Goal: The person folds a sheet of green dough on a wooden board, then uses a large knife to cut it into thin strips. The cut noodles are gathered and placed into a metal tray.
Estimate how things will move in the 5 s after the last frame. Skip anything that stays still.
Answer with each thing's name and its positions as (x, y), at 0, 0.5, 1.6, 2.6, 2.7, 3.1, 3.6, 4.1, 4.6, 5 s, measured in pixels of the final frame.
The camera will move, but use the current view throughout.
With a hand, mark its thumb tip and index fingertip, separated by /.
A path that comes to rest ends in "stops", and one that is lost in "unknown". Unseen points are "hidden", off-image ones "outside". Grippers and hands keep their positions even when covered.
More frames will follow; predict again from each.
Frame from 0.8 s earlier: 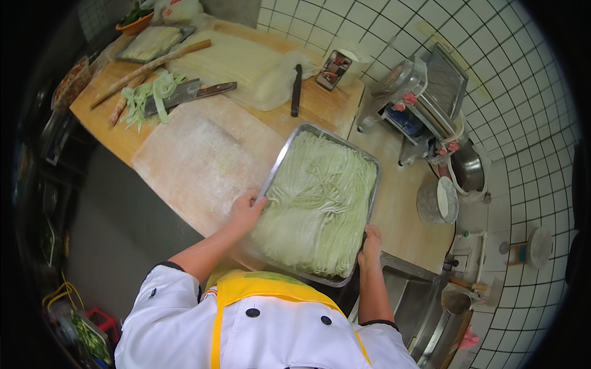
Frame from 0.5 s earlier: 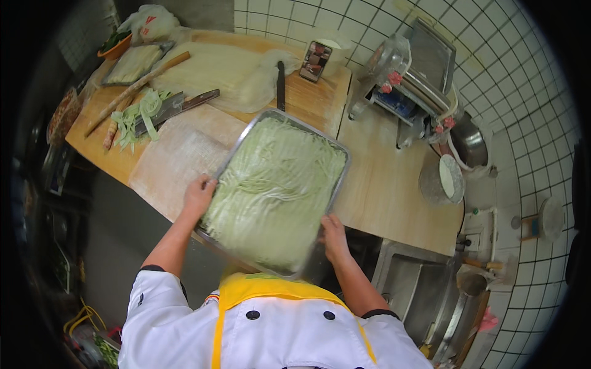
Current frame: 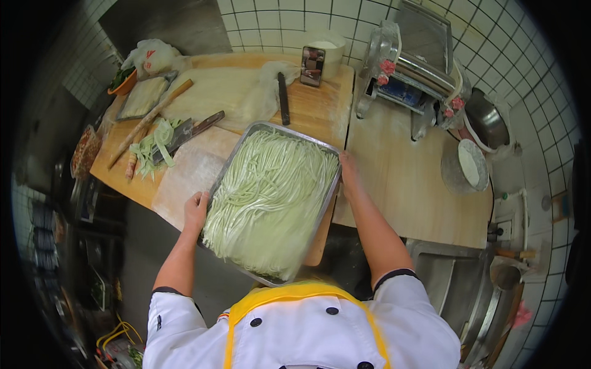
metal tray of green noodles: (271, 201) (269, 202) (272, 201) (265, 198) (265, 197) (261, 195) (256, 195) (270, 200) (270, 203) (163, 173)
left hand: (206, 193)/(204, 205) (216, 187)/(218, 193) (298, 138)/(295, 136) (213, 198)/(205, 175) (212, 218)/(203, 195) (223, 252)/(222, 218) (233, 261)/(244, 232) (223, 216)/(219, 187) (227, 207)/(225, 213) (139, 189)/(141, 193)
right hand: (341, 155)/(338, 155) (327, 202)/(336, 189) (309, 248)/(320, 238) (305, 247)/(323, 230) (307, 247)/(324, 230) (278, 269)/(289, 247) (253, 267)/(269, 241) (329, 240)/(337, 229) (338, 203)/(329, 199) (205, 152)/(204, 152)

